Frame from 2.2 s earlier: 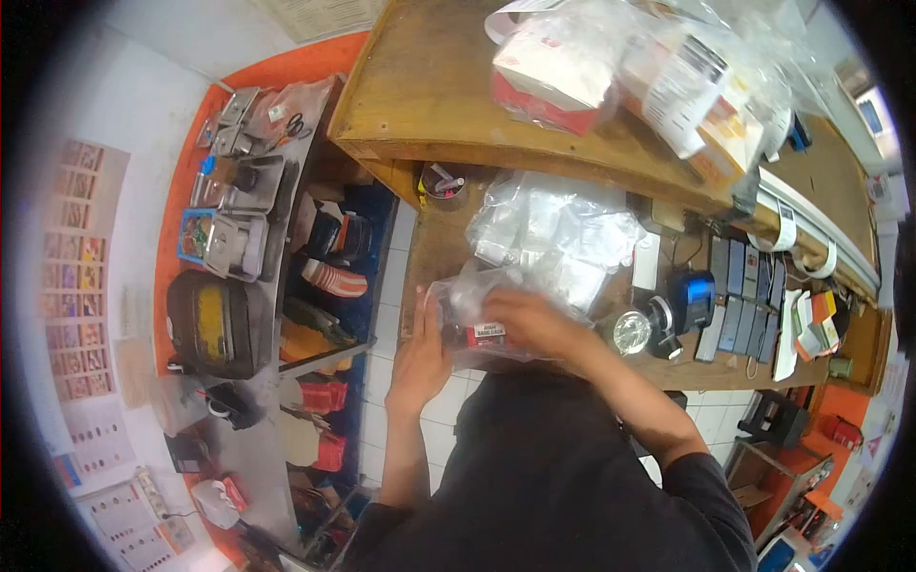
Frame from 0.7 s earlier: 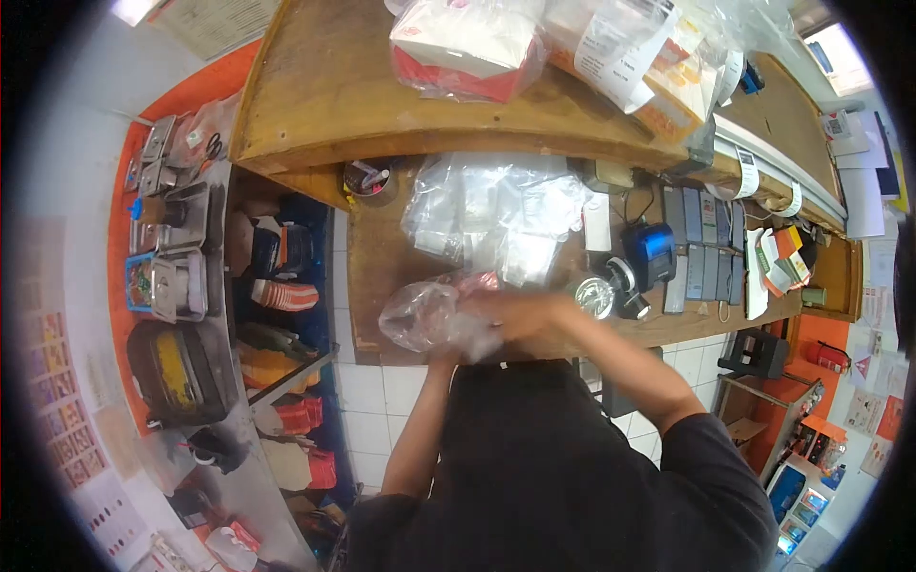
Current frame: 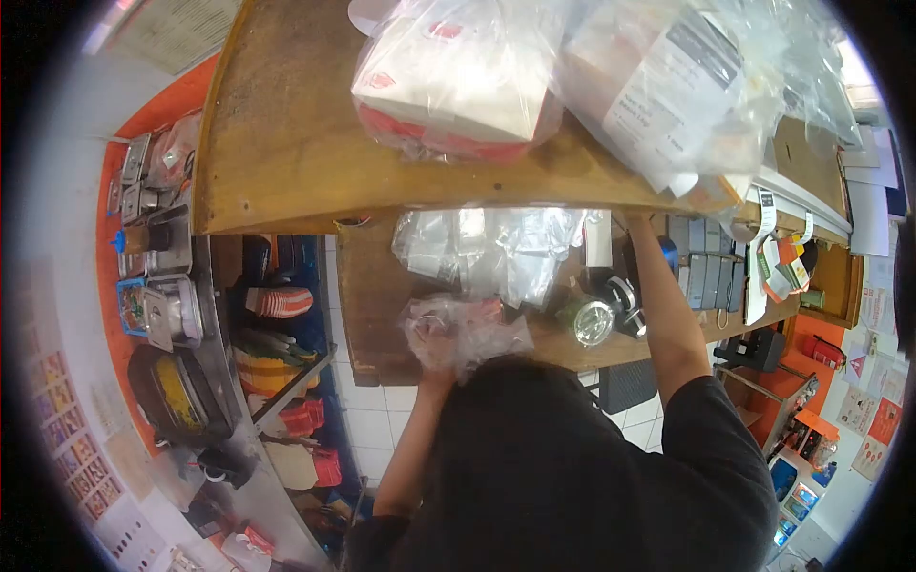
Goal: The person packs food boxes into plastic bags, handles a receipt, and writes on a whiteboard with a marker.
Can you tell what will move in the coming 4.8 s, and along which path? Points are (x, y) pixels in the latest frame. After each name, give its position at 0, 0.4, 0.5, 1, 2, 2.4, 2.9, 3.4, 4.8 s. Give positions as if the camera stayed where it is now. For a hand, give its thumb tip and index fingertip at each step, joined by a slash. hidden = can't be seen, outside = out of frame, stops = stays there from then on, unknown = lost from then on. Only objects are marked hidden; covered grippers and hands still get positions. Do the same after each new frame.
clear plastic bag with red food box: (469, 329) (455, 325) (449, 329) (442, 343) (454, 336) (472, 331) (459, 319) (466, 320) (466, 328)
left hand: (464, 337)/(456, 322) (457, 355)/(453, 328) (450, 357)/(445, 330) (437, 354)/(434, 343) (448, 362)/(438, 339) (462, 362)/(455, 343) (460, 357)/(456, 346) (453, 348)/(449, 344) (639, 360)/(621, 333)
right hand: (615, 178)/(633, 162) (634, 221)/(635, 213) (583, 255)/(579, 251) (459, 346)/(456, 342) (454, 357)/(458, 341) (479, 353)/(479, 350) (463, 337)/(463, 334) (468, 359)/(470, 352) (739, 307)/(734, 295)

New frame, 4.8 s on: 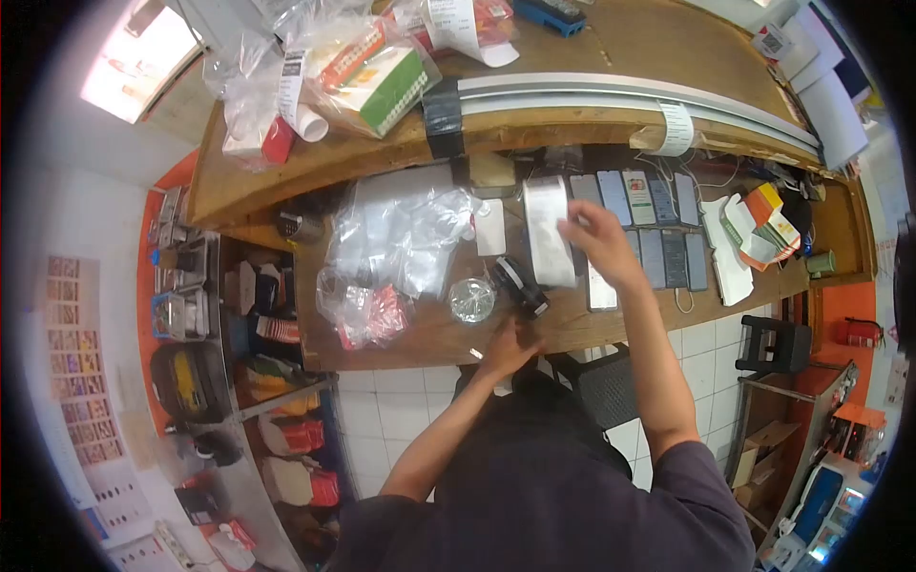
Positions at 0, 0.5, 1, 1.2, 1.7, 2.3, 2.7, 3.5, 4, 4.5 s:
clear plastic bag with red food box: (366, 312) (366, 312) (366, 312) (366, 312) (366, 312) (366, 312) (366, 312) (361, 312) (421, 270) (599, 30)
white printed receipt: (548, 232) (568, 324) (522, 345) (517, 344) (521, 348) (515, 361) (433, 381) (380, 346) (410, 381) (565, 58)
left hand: (538, 340)/(514, 312) (524, 325)/(507, 310) (523, 338)/(520, 331) (524, 335)/(521, 329) (531, 332)/(534, 323) (512, 335)/(508, 339) (405, 378)/(410, 377) (346, 343)/(335, 338) (316, 372)/(310, 367) (420, 413)/(417, 407)
right hand: (562, 227)/(560, 218) (578, 336)/(579, 320) (537, 338)/(536, 329) (531, 306)/(538, 302) (544, 358)/(545, 362) (537, 367)/(540, 372) (445, 376)/(454, 374) (364, 329)/(361, 316) (439, 204)/(443, 193) outside

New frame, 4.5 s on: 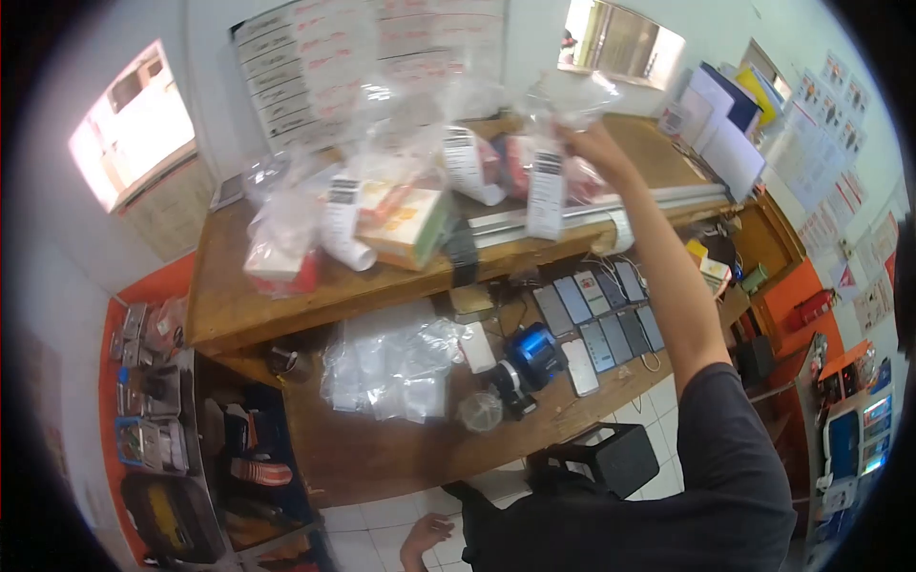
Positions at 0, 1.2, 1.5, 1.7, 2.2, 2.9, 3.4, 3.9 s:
white printed receipt: (545, 193) (547, 213) stops
left hand: (451, 526)/(444, 522) (550, 547)/(550, 547) (531, 552)/(532, 553) (512, 544)/(513, 547) (457, 526)/(455, 527) outside (440, 546)/(435, 541) (455, 562)/(452, 556)
right hand: (560, 125)/(561, 127) (593, 447)/(593, 442) (548, 416)/(549, 413) (533, 365)/(533, 364) (499, 349)/(490, 352) (496, 287)/(498, 276) (515, 282)/(509, 282) (522, 297)/(516, 291)

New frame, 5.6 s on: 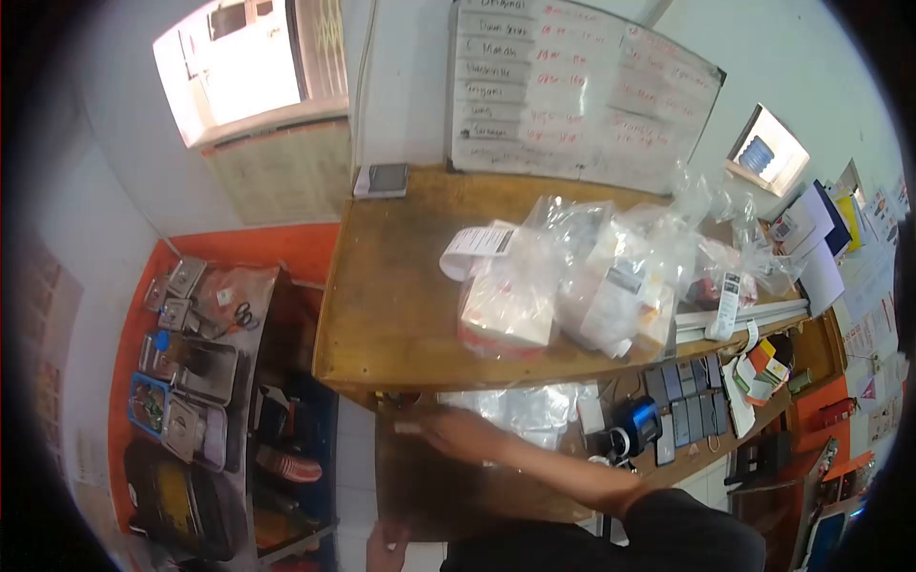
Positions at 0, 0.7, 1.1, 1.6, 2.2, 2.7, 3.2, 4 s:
white marker with red ink: (409, 428) (545, 459) (628, 476) (697, 454) (680, 437) (692, 425) (689, 418) (575, 118)
left hand: (403, 529)/(404, 517) (540, 497)/(539, 496) (605, 531)/(600, 548) (565, 531)/(556, 543) (479, 547)/(466, 555) outside outside (357, 481)/(355, 488)
right hand: (426, 429)/(422, 424) (562, 473)/(556, 470) (669, 474)/(650, 489) (706, 465)/(698, 460) (684, 445)/(680, 439) (702, 429)/(699, 423) (697, 421)/(692, 415) (565, 117)/(561, 102)

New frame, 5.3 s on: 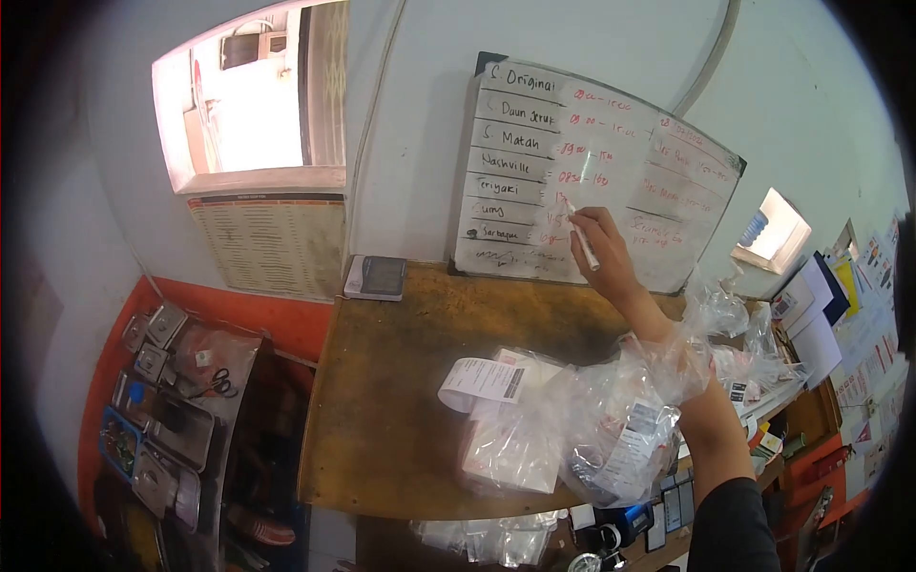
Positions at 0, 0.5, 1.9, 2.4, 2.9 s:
white marker with red ink: (584, 243) (585, 240) (597, 239) (604, 239) (606, 238)
right hand: (576, 237)/(576, 220) (580, 235)/(579, 217) (589, 235)/(591, 217) (597, 232)/(601, 217) (598, 228)/(602, 215)

